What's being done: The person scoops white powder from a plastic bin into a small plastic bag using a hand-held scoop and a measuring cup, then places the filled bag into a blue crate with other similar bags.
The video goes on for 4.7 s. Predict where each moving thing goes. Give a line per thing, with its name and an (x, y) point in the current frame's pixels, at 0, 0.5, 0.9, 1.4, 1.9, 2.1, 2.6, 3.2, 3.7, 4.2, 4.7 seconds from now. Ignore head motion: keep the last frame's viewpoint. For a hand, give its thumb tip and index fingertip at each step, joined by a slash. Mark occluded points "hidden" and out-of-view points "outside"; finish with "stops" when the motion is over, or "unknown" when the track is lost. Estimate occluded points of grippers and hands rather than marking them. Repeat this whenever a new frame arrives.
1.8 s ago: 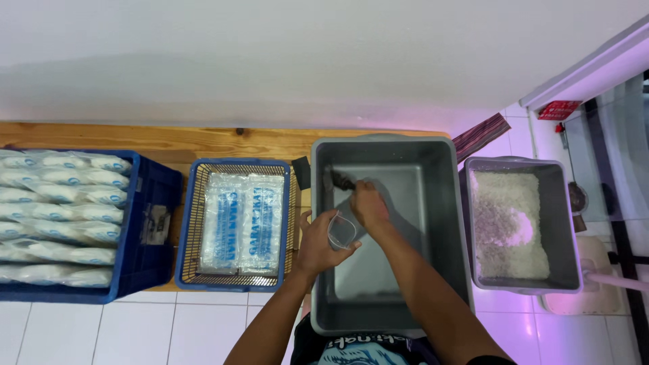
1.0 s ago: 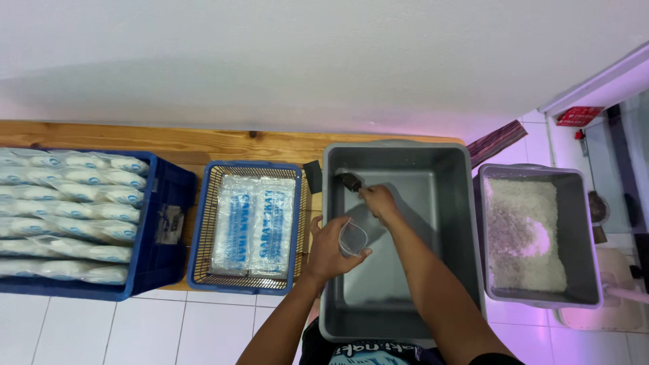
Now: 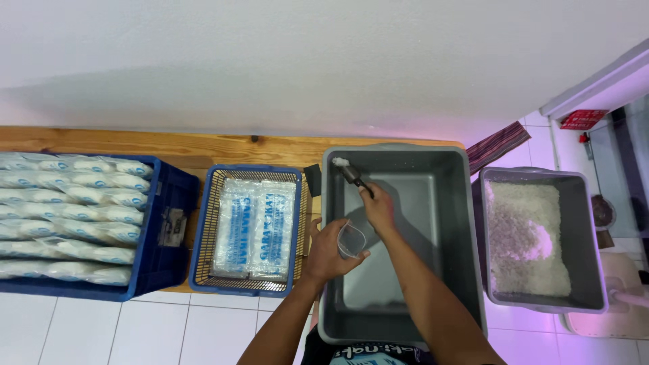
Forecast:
black hand scoop: (351, 174) (370, 180) (392, 218) (369, 233) (392, 190) (377, 186) (348, 183) (350, 173) (385, 191) (370, 235) (395, 228)
right hand: (361, 188)/(361, 186) (383, 192)/(383, 187) (419, 223)/(418, 217) (380, 233)/(401, 235) (402, 205)/(407, 201) (387, 200)/(390, 196) (359, 195)/(361, 193) (365, 189)/(360, 186) (412, 200)/(409, 193) (384, 240)/(395, 238) (421, 239)/(421, 234)

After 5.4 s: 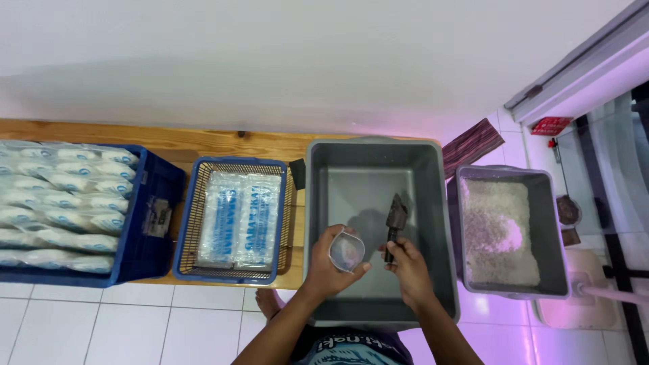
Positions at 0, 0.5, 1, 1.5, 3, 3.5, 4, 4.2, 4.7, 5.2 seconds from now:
black hand scoop: (396, 220) (288, 219) (263, 242) (261, 248) stops
clear plastic bag: (347, 250) (246, 255) (215, 233) (208, 245) (169, 241) stops
left hand: (368, 265)/(349, 230) (231, 272)/(219, 229) (199, 245)/(183, 213) (187, 259)/(166, 221) (316, 256)/(342, 240) (339, 246)/(360, 230) (358, 251)/(379, 231) (397, 272)/(413, 247) (483, 280)/(492, 251) (494, 264)/(518, 287)
right hand: (390, 242)/(388, 244) (279, 247)/(286, 244) (254, 262)/(267, 268) (259, 271)/(265, 277) (330, 250)/(342, 210) (332, 281)/(343, 239) (376, 253)/(370, 219) (425, 238)/(415, 204) (542, 353)/(513, 297) (556, 278)/(540, 290)

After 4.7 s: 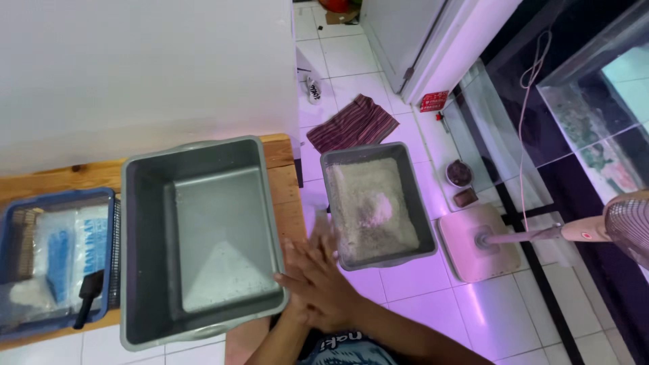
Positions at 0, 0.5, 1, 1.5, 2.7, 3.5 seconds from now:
gray bin of white powder: (376, 206) (376, 206) (376, 206) (376, 206) (376, 204) (397, 206)
left hand: (292, 260)/(301, 230) (322, 242)/(345, 258) (353, 238)/(351, 227) (370, 224)/(344, 202) (340, 206)/(338, 216) (352, 212)/(347, 214)
right hand: (299, 317)/(278, 270) (402, 240)/(396, 254) (405, 216)/(405, 214) (421, 206)/(416, 192) (409, 203)/(413, 203) (446, 210)/(448, 209)

